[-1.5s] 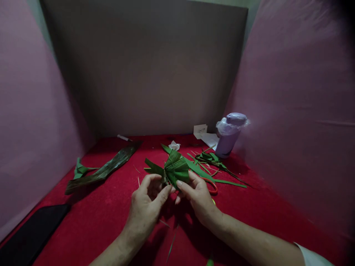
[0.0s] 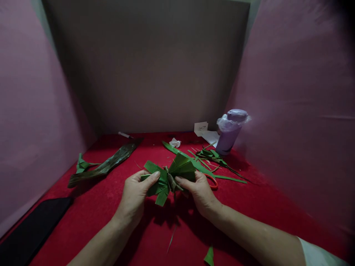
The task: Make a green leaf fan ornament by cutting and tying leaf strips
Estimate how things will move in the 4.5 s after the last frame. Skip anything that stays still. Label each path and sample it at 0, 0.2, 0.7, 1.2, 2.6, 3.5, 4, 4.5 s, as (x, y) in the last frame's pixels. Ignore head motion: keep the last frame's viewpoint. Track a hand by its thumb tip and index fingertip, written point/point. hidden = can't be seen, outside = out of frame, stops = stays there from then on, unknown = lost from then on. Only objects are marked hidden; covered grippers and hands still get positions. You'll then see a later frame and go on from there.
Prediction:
green pleated leaf fan ornament: (169, 177) (169, 180) (169, 178) (167, 181) (171, 195) (170, 195) (164, 179) (159, 173)
left hand: (160, 173)/(159, 175) (162, 173)/(160, 173) (162, 173)/(162, 173) (164, 176)/(163, 174) (169, 184)/(168, 182) (170, 183)/(168, 181) (161, 174)/(161, 174) (154, 170)/(152, 169)
right hand: (177, 178)/(176, 173) (176, 179)/(176, 175) (177, 178)/(177, 175) (175, 182)/(175, 177) (166, 174)/(166, 175) (169, 172)/(170, 175) (178, 155)/(176, 156) (171, 177)/(168, 176)

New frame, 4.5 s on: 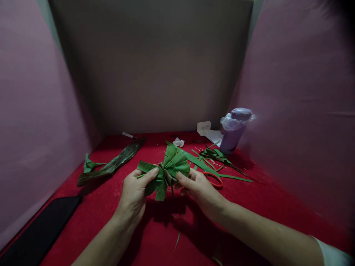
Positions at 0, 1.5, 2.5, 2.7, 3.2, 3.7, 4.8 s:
green pleated leaf fan ornament: (165, 171) (164, 169) (169, 174) stops
left hand: (161, 169)/(158, 168) (162, 170)/(160, 165) (169, 174)/(167, 171) (168, 173)/(166, 168) (172, 176)/(170, 173) stops
right hand: (178, 175)/(174, 175) (183, 176)/(182, 170) (179, 177)/(177, 179) (177, 180)/(180, 183) (178, 180)/(181, 185) (178, 180)/(180, 183) (177, 182)/(173, 175)

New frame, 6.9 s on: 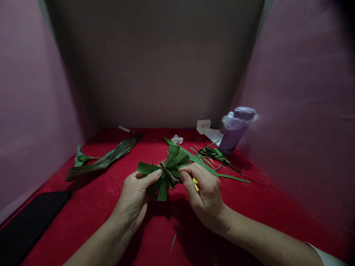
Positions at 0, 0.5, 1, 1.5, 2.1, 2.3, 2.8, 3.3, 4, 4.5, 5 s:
green pleated leaf fan ornament: (165, 171) (164, 169) (165, 168) (167, 169) (169, 170) (169, 171) (168, 170) (170, 172) (167, 171) (171, 173) (176, 168)
left hand: (164, 172)/(162, 169) (163, 170)/(160, 167) (164, 170)/(161, 169) (165, 170)/(162, 168) (167, 172)/(165, 171) (168, 172)/(166, 171) (166, 172)/(164, 169) (169, 173)/(168, 170) (164, 169)/(163, 169) (167, 170)/(166, 169) (156, 162)/(156, 155)
right hand: (183, 176)/(179, 176) (174, 188)/(177, 173) (178, 183)/(178, 180) (179, 183)/(178, 183) (176, 181)/(178, 180) (176, 181)/(177, 181) (177, 182)/(174, 177) (179, 181)/(176, 179) (187, 159)/(190, 150) (185, 162)/(187, 164) (189, 167)/(189, 166)

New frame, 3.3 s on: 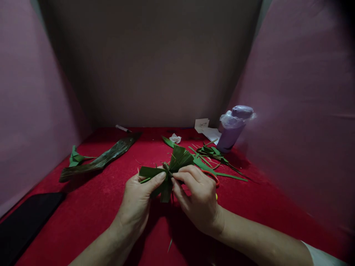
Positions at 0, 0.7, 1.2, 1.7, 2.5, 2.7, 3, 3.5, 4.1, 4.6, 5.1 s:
green pleated leaf fan ornament: (167, 171) (164, 170) (169, 172) (173, 167) (169, 175) (169, 174) (168, 177) (169, 177) (172, 185) (172, 184) (175, 183)
left hand: (166, 173)/(165, 170) (161, 169)/(160, 168) (165, 170)/(164, 168) (152, 162)/(153, 154) (165, 175)/(166, 174) (162, 172)/(163, 168) (159, 171)/(159, 172) (161, 172)/(161, 174) (166, 176)/(166, 180) (166, 176)/(164, 180) (161, 173)/(166, 168)
right hand: (176, 181)/(173, 179) (185, 158)/(188, 149) (183, 162)/(185, 163) (187, 167)/(186, 165) (186, 176)/(177, 177) (185, 173)/(178, 173) (183, 175)/(178, 173) (200, 155)/(182, 163) (173, 176)/(174, 177) (177, 177)/(179, 178) (176, 170)/(179, 172)

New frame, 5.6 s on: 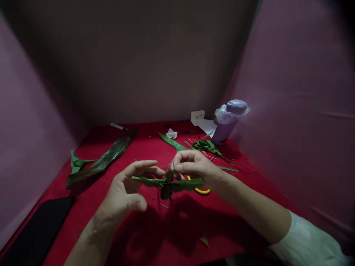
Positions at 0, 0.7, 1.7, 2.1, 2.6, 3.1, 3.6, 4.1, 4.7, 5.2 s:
green pleated leaf fan ornament: (168, 184) (164, 173) (164, 177) (158, 172) (135, 158) (135, 155) (141, 159) (142, 161) stops
left hand: (148, 199)/(153, 163) (154, 176)/(153, 167) (163, 182)/(160, 167) (155, 177)/(152, 167) (136, 165)/(133, 161) (135, 163)/(133, 160) (140, 170)/(136, 164) (143, 170)/(137, 166) (143, 170)/(136, 156) (143, 170)/(135, 155)
right hand: (175, 169)/(178, 171) (173, 159)/(174, 160) (169, 160)/(171, 161) (171, 147)/(171, 151) (140, 187)/(144, 183) (149, 182)/(148, 186) (153, 182)/(153, 187) (154, 186)/(155, 193) (155, 188)/(157, 194) (156, 189)/(158, 195)

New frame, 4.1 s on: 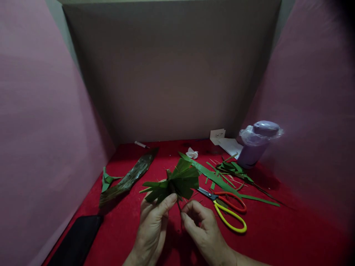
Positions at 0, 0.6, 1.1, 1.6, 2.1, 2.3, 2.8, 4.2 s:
green pleated leaf fan ornament: (171, 184) (171, 186) (171, 186) (171, 186) (172, 185) (172, 185) (172, 184) (195, 207)
left hand: (174, 196)/(168, 190) (174, 196)/(166, 179) (174, 195)/(165, 177) (174, 195)/(165, 177) (175, 195)/(169, 186) (175, 195)/(170, 188) (175, 195)/(169, 189) (198, 216)/(188, 195)
right hand: (183, 213)/(185, 222) (184, 216)/(187, 225) (185, 218)/(187, 225) (185, 218)/(187, 225) (184, 216)/(186, 225) (183, 215)/(186, 224) (182, 213)/(184, 224) (203, 192)/(202, 191)

